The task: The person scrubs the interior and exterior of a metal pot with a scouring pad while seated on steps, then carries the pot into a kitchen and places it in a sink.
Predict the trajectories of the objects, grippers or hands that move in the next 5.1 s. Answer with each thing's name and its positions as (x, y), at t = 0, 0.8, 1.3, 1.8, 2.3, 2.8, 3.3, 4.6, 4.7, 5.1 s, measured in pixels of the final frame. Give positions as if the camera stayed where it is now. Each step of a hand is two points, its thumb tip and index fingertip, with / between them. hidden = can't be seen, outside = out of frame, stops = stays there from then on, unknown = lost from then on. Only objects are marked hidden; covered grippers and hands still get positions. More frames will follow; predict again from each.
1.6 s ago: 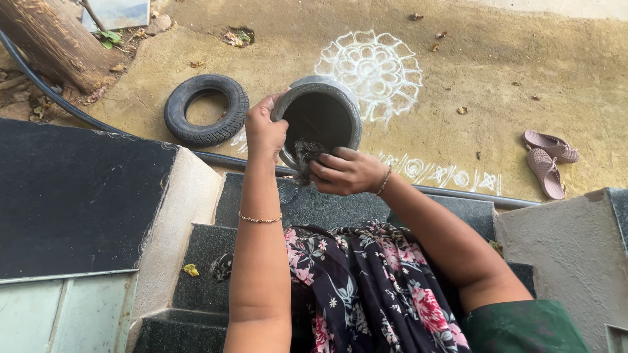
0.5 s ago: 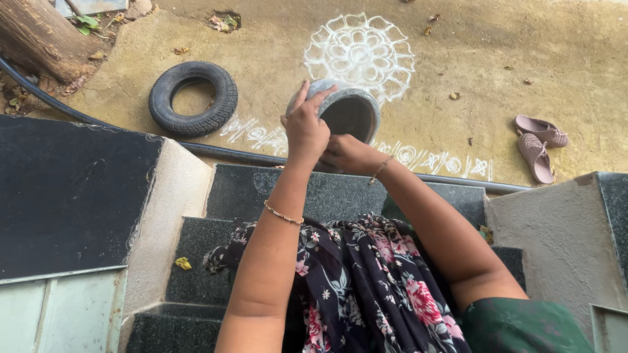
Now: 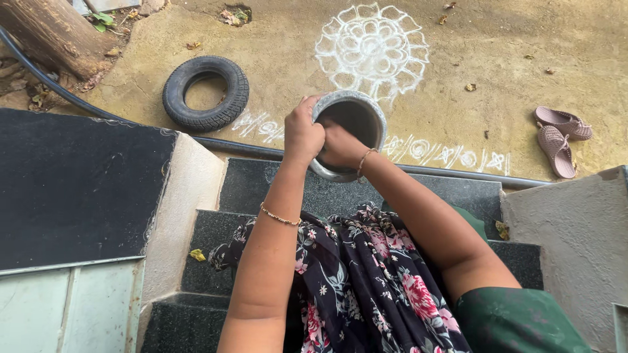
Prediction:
round metal pot: (346, 134) (323, 133) (328, 114) (330, 117) (331, 102) (331, 119) (320, 87) (282, 51) (283, 53) (305, 70)
dark scouring pad: hidden (308, 161) (339, 114) (333, 84) hidden hidden hidden (328, 89) (322, 85) (315, 81)
left hand: (311, 123)/(324, 94) (289, 122)/(301, 94) (328, 126)/(313, 107) (316, 97)/(310, 103) (303, 90)/(320, 100) (313, 99)/(324, 117) (275, 77)/(295, 91) (227, 86)/(234, 75) (228, 85)/(237, 75) (280, 73)/(290, 74)
right hand: (319, 150)/(319, 141) (317, 188)/(316, 169) (344, 130)/(338, 117) (331, 99)/(334, 81) (310, 116)/(313, 98) (326, 103)/(324, 89) (302, 123)/(298, 108) (316, 96)/(346, 68) (308, 93)/(332, 64) (300, 91)/(294, 69)

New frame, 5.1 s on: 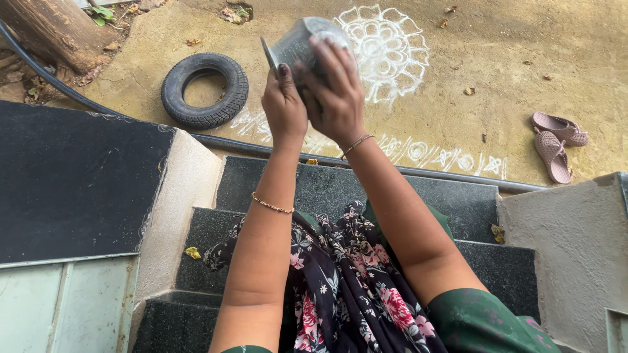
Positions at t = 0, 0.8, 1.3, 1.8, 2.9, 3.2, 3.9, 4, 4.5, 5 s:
round metal pot: (309, 64) (303, 64) (307, 71) (289, 58) (238, 68) outside outside outside outside outside
dark scouring pad: (319, 75) (303, 64) (365, 51) (323, 55) (286, 25) outside outside outside outside outside
left hand: (283, 66)/(293, 68) (254, 66)/(273, 71) (245, 64)/(268, 73) (227, 60)/(250, 54) (252, 100)/(211, 94) (206, 30)/(157, 38) outside outside/(32, 10) outside outside
right hand: (303, 85)/(297, 62) (276, 94)/(271, 78) (369, 45)/(364, 26) (332, 61)/(329, 34) (273, 23)/(261, 16) (220, 29)/outside outside (201, 32)/(173, 9) outside outside

